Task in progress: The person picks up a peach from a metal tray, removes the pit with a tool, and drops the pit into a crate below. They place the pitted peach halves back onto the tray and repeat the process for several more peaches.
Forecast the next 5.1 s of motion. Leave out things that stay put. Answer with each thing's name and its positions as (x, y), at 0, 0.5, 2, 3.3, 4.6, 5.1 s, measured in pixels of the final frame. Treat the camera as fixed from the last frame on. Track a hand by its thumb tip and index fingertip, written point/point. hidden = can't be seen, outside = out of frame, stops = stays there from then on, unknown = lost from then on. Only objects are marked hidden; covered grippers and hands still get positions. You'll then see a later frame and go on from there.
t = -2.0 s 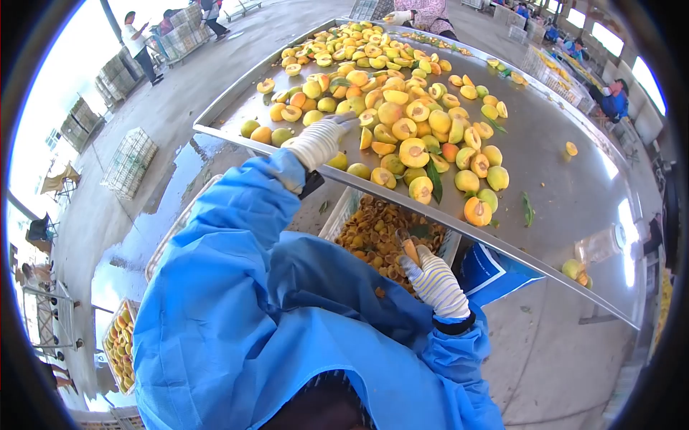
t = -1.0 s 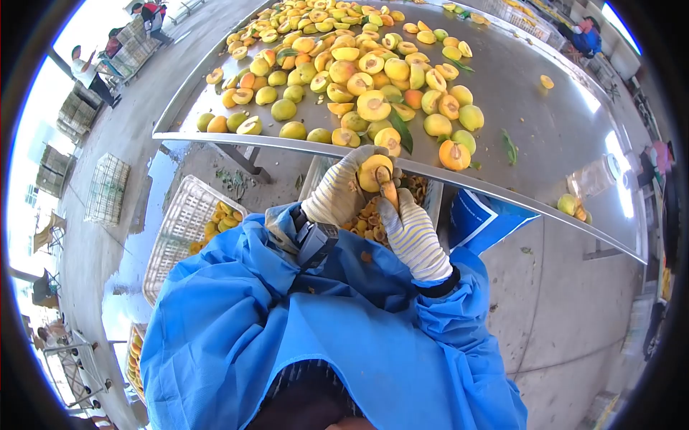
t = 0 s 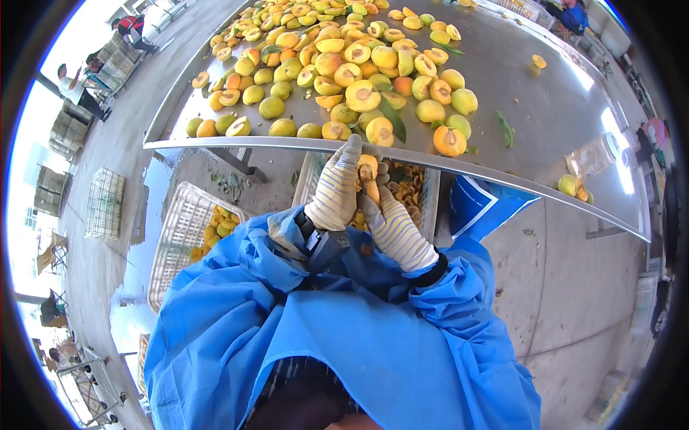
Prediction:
wooden-handled pitting tool: (370, 188) (369, 189) (369, 198) (382, 197) (381, 181) (374, 192)
left hand: (353, 137)/(372, 150) (354, 139)/(372, 151) (359, 138)/(379, 168) (247, 160)/(243, 157) (346, 134)/(379, 155) (351, 140)/(376, 176)
right hand: (363, 202)/(369, 181) (361, 201)/(368, 187) (373, 199)/(369, 227) (378, 207)/(387, 190) (375, 193)/(386, 188) (368, 203)/(377, 200)

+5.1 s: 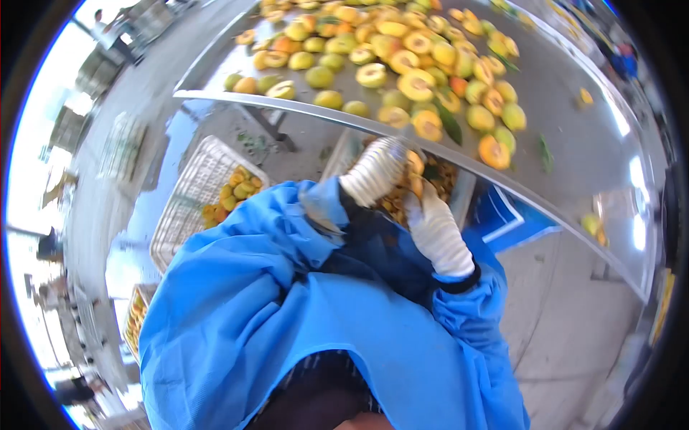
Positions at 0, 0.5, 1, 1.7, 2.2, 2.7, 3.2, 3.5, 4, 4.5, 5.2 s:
wooden-handled pitting tool: (416, 185) (413, 189) (411, 194) (427, 196) (420, 193) (439, 177) (460, 177) (428, 184) (413, 189) (407, 195) (410, 198)
pair of yellow peach halves: hidden hidden hidden hidden hidden (390, 101) (417, 173) (410, 163) (408, 169) (414, 169) (424, 171)
left hand: (407, 128)/(421, 170) (419, 139)/(419, 151) (410, 132)/(427, 150) (279, 153)/(268, 148) (379, 72)/(364, 65) (390, 97)/(385, 83) (412, 148)/(430, 152) (399, 136)/(420, 135) (404, 138)/(415, 140) (409, 138)/(426, 148) (420, 138)/(437, 149)
right hand: (408, 195)/(416, 194) (411, 187)/(405, 176) (420, 182)/(404, 204) (424, 207)/(434, 206) (414, 202)/(425, 195) (430, 188)/(432, 176) (443, 180)/(459, 162) (418, 195)/(429, 192) (400, 206)/(413, 197) (421, 186)/(401, 210) (424, 187)/(401, 212)

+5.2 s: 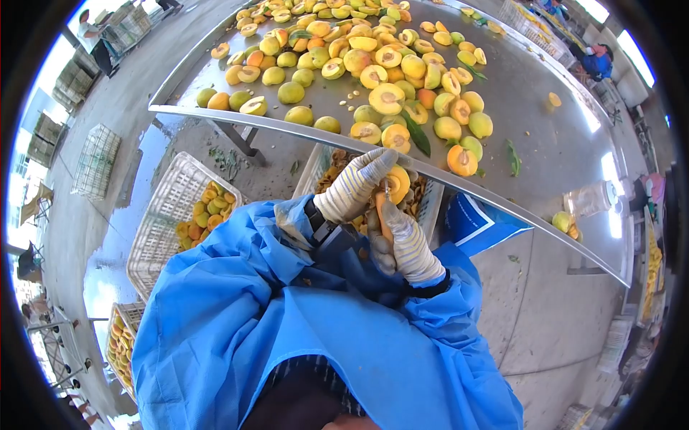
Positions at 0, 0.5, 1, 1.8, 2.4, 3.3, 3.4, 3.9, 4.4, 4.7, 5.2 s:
wooden-handled pitting tool: (382, 210) (388, 208) (398, 208) (392, 209) (402, 191) (404, 191) (401, 193) (396, 197) (389, 201) (401, 200) (391, 195)
pair of yellow peach halves: (394, 184) (367, 164) (273, 172) hidden hidden hidden hidden hidden hidden hidden hidden
yellow peach half: hidden hidden hidden hidden (362, 121) (396, 170) (394, 172) stops
left hand: (390, 153)/(407, 162) (360, 132)/(377, 141) (297, 181)/(294, 175) (374, 76)/(382, 65) (370, 115)/(369, 104) (385, 150)/(399, 150) (383, 148)/(397, 151) (393, 156)/(402, 159) (382, 150)/(398, 158) (378, 150)/(392, 160) (388, 159)/(396, 154)
right hand: (395, 199)/(374, 224) (401, 204)/(378, 228) (395, 218)/(409, 214) (386, 218)/(398, 212) (393, 204)/(398, 198) (393, 203)/(404, 202) (393, 206)/(402, 204) (391, 200)/(391, 213) (393, 198)/(383, 217) (402, 197)/(389, 230) (383, 200)/(374, 209)

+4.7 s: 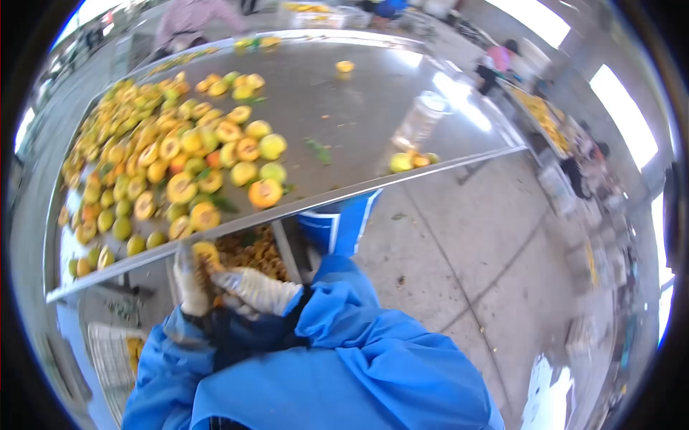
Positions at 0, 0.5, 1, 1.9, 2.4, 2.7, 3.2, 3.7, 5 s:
left hand: (182, 245)/(202, 241) (193, 246)/(203, 233) (202, 244)/(210, 240) (198, 243)/(211, 244) (180, 235)/(202, 226) (189, 237)/(206, 239) (187, 237)/(204, 242) (198, 242)/(213, 236) (190, 234)/(215, 232)
right hand: (215, 270)/(229, 299) (213, 278)/(218, 287) (220, 279)/(225, 267) (216, 273)/(219, 290) (211, 267)/(215, 284) (213, 283)/(220, 276) (214, 280)/(216, 285) (217, 275)/(226, 281) (211, 271)/(220, 285)

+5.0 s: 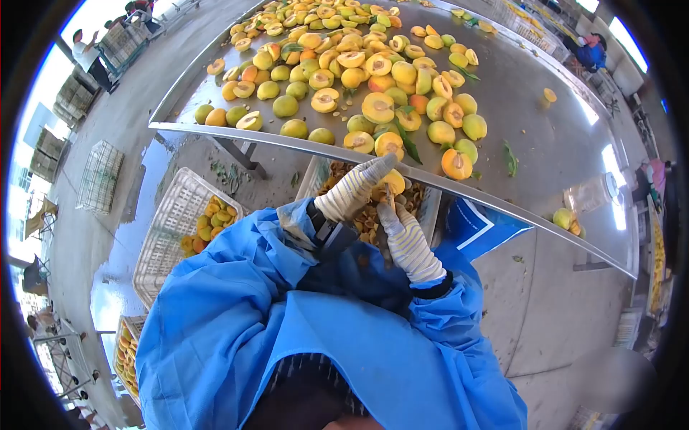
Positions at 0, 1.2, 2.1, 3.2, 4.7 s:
wooden-handled pitting tool: (389, 203) (380, 216) (395, 204) (395, 201) (381, 206)
yellow peach half: (390, 183) (389, 184) (272, 175) hidden hidden
yellow peach half: (325, 100) (325, 100) (325, 100) (318, 94) (378, 186)
left hand: (388, 155)/(404, 169) (384, 155)/(401, 167) (268, 149)/(284, 149) (322, 94)/(322, 79) (370, 168)/(382, 171)
right hand: (384, 201)/(376, 218) (381, 203)/(368, 224) (388, 212)/(387, 217) (385, 211)/(385, 207) (370, 215)/(372, 206)

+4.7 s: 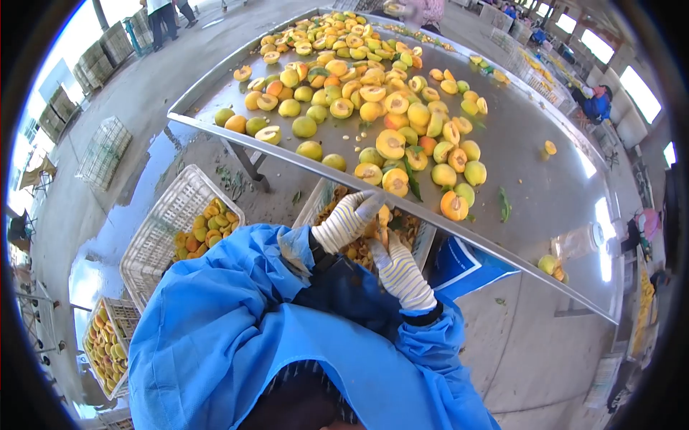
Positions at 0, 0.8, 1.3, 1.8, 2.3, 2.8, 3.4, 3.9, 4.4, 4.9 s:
wooden-handled pitting tool: (382, 234) (384, 234) (381, 234) (372, 237) (372, 238) (373, 246) (377, 246) (379, 246) (381, 239) (398, 237)
yellow peach half: (382, 216) (385, 216) (388, 213) (382, 220) (385, 221) (379, 219) (386, 218) (390, 220) (391, 215) (376, 203)
left hand: (378, 199)/(387, 203) (390, 207)/(394, 203) (388, 203)/(394, 200) (387, 205)/(392, 206) (390, 204)/(395, 209) (376, 192)/(393, 210) (381, 201)/(394, 208) (390, 203)/(400, 206) (385, 199)/(398, 204) (363, 173)/(388, 182)
right hand: (372, 241)/(374, 234) (379, 234)/(370, 244) (380, 232)/(372, 248) (374, 236)/(365, 259) (377, 236)/(366, 258) (376, 237)/(363, 258) (389, 236)/(371, 257) (391, 234)/(372, 254) (396, 234)/(376, 254) (412, 231)/(385, 244)

